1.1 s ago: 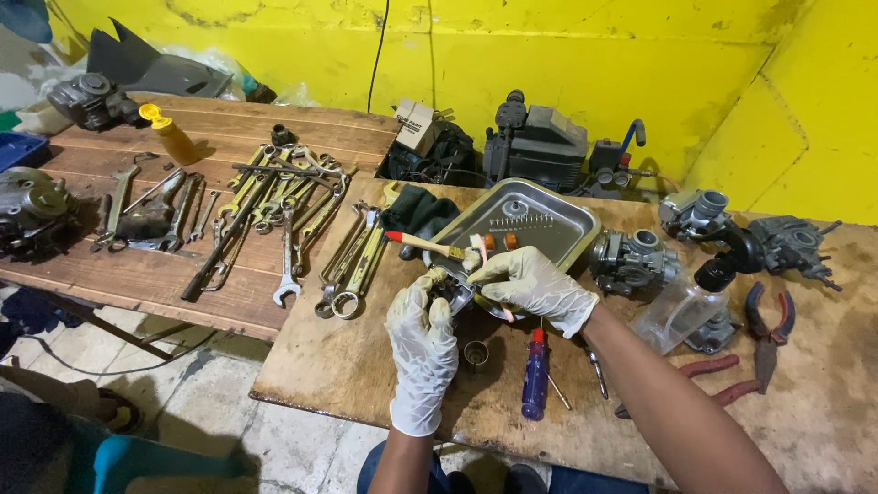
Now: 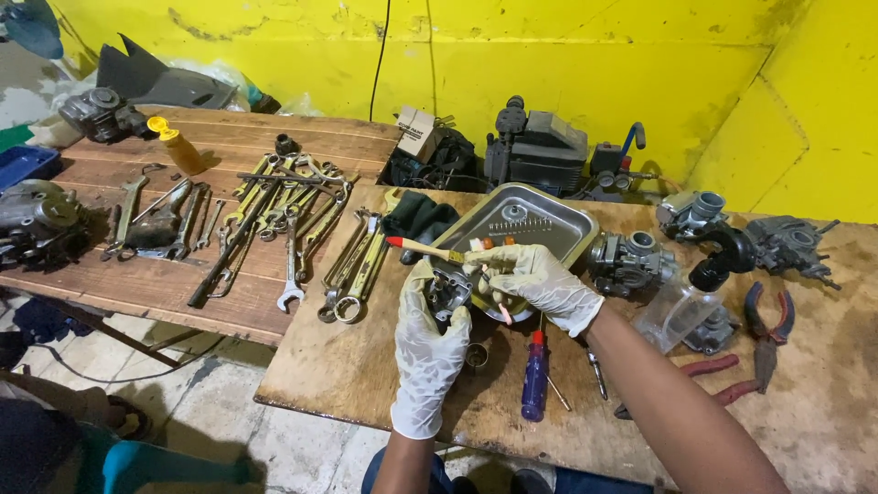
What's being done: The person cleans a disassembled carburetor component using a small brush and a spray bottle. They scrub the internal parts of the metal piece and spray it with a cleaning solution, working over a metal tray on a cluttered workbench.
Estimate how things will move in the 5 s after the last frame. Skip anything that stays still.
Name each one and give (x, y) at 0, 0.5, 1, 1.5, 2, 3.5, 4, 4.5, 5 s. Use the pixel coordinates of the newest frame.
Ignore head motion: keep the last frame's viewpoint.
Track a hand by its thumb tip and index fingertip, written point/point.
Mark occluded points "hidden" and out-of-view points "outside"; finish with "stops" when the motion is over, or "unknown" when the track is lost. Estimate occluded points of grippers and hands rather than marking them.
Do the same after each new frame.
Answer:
grey metal carburetor body: (447, 292) (445, 293) (444, 296) (444, 296) (445, 296) (430, 299) (414, 300) (414, 288) (430, 267)
left hand: (466, 308)/(421, 267) (471, 310)/(415, 263) (474, 308)/(408, 258) (483, 302)/(393, 256) (474, 310)/(406, 255) (388, 289)/(405, 286) (391, 282)/(424, 276) (387, 279)/(439, 265) (426, 260)/(450, 245)
right hand: (485, 287)/(471, 260) (485, 288)/(470, 269) (479, 292)/(450, 274) (479, 297)/(454, 278) (488, 295)/(467, 284) (512, 265)/(501, 252) (505, 265)/(499, 253) (507, 265)/(496, 255) (513, 255)/(507, 242)

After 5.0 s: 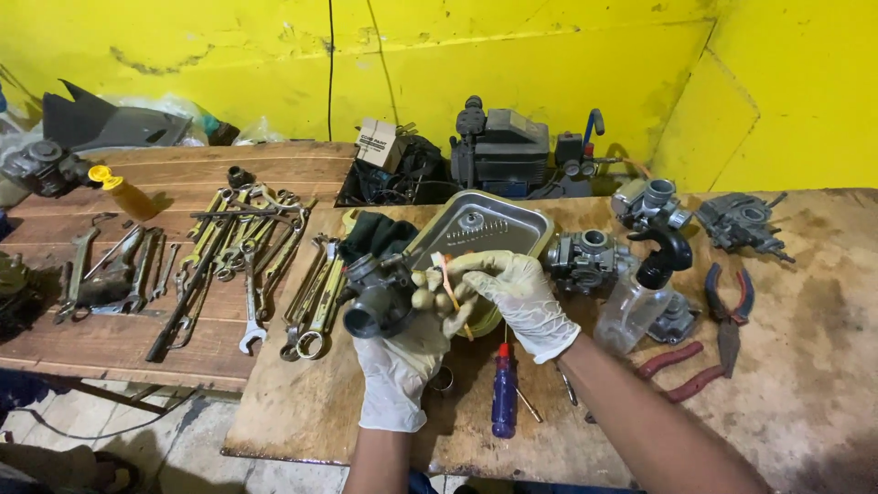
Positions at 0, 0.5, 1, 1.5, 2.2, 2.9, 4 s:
grey metal carburetor body: (380, 296) (392, 300) (398, 305) stops
left hand: (374, 290)/(398, 271) (365, 303)/(412, 283) (374, 305)/(414, 290) (375, 298)/(415, 283) (373, 302)/(419, 282) stops
right hand: (464, 273)/(456, 261) (440, 287)/(440, 274) (426, 291)/(432, 282) (437, 292)/(432, 284) (443, 293)/(437, 286) stops

